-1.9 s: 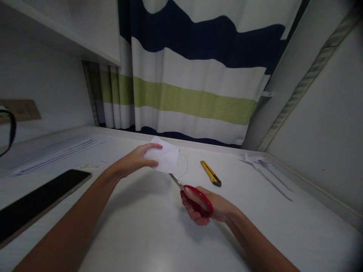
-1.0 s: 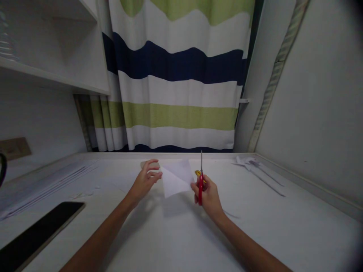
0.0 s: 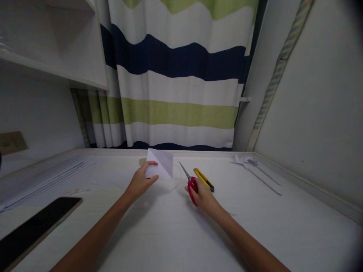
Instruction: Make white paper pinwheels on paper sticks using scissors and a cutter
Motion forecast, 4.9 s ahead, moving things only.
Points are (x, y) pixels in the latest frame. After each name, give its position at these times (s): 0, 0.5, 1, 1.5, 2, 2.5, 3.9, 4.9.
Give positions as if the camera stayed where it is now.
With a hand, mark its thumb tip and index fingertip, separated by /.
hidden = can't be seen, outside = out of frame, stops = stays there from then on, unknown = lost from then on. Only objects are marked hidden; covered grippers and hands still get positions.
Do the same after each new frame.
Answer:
red-handled scissors: (191, 185) (190, 193) (185, 205) (185, 204) (185, 204) (185, 203) (185, 201) (185, 200)
creased white paper square: (160, 164) (157, 165) (158, 168) (161, 172) stops
right hand: (188, 188)/(190, 185) (182, 211)/(184, 192) (183, 198)/(181, 219) (184, 197)/(182, 217) (184, 194)/(181, 215) (184, 194)/(180, 216) (184, 192)/(179, 216) (180, 192)/(182, 211)

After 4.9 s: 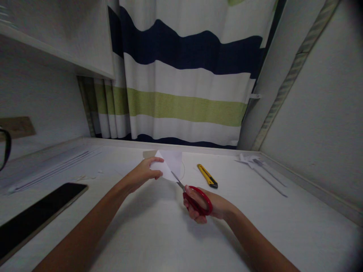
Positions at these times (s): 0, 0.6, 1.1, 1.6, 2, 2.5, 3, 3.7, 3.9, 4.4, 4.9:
red-handled scissors: (191, 194) (190, 194) (198, 191) (202, 173) (207, 172) (203, 176) (214, 173) (204, 179) (198, 178) (196, 181) (194, 187)
creased white paper square: (168, 165) (168, 164) (162, 161) (179, 179) (180, 176) (180, 176) (190, 166) (185, 167) (176, 162) (169, 155) (169, 156)
left hand: (161, 174)/(165, 161) (162, 174)/(165, 161) (156, 171)/(159, 158) (169, 186)/(177, 163) (167, 173)/(167, 154) (170, 171)/(171, 159) (185, 179)/(183, 185) (187, 177)/(185, 189) (178, 171)/(172, 180) (167, 165)/(166, 168) (168, 165)/(168, 168)
right hand: (186, 186)/(187, 205) (187, 188)/(188, 204) (194, 184)/(197, 201) (192, 178)/(198, 178) (194, 175)/(202, 176) (193, 179)/(198, 178) (203, 171)/(208, 175) (194, 176)/(197, 180) (194, 175)/(192, 182) (194, 190)/(192, 180) (186, 201)/(191, 185)

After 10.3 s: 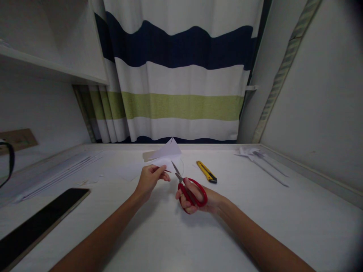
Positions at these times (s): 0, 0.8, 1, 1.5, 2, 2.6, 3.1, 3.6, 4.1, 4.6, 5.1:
red-handled scissors: (187, 187) (188, 187) (188, 187) (188, 187) (188, 186) (208, 164) (197, 172) (200, 174) (194, 181) (192, 185) (187, 189)
creased white paper square: (168, 155) (167, 155) (167, 155) (167, 155) (167, 156) (169, 164) (178, 167) (182, 164) (168, 159) (164, 158) (160, 157)
left hand: (168, 166)/(169, 172) (169, 166)/(171, 172) (168, 166)/(171, 171) (168, 166)/(168, 178) (169, 167)/(171, 173) (164, 168)/(161, 170) (168, 170)/(168, 167) (183, 183)/(187, 183) (166, 168)/(166, 175) (160, 166)/(159, 173) (158, 165)/(159, 172)
right hand: (187, 176)/(178, 199) (186, 177)/(180, 198) (187, 176)/(182, 198) (185, 177)/(184, 195) (186, 177)/(179, 197) (197, 165)/(198, 166) (192, 176)/(195, 178) (193, 173)/(195, 177) (191, 181)/(196, 188) (186, 200)/(189, 182) (187, 192)/(188, 191)

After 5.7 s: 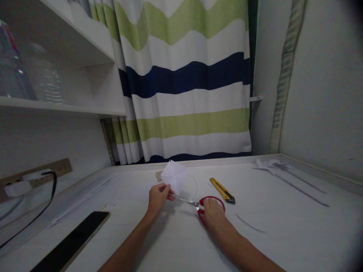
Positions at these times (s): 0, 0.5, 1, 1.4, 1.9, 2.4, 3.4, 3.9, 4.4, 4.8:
red-handled scissors: (203, 207) (203, 205) (200, 214) stops
left hand: (172, 185)/(172, 192) (175, 186)/(175, 193) (176, 185)/(178, 191) (178, 186)/(181, 192) (179, 187)/(181, 193) (179, 187)/(180, 193) (182, 190)/(182, 195) (183, 192)/(183, 200) stops
right hand: (205, 211)/(201, 207) (196, 211)/(199, 210) (195, 206)/(193, 221) (198, 201)/(192, 220) (198, 201)/(191, 218) (198, 201)/(191, 218) (199, 202)/(192, 219) (197, 202)/(192, 221) stops

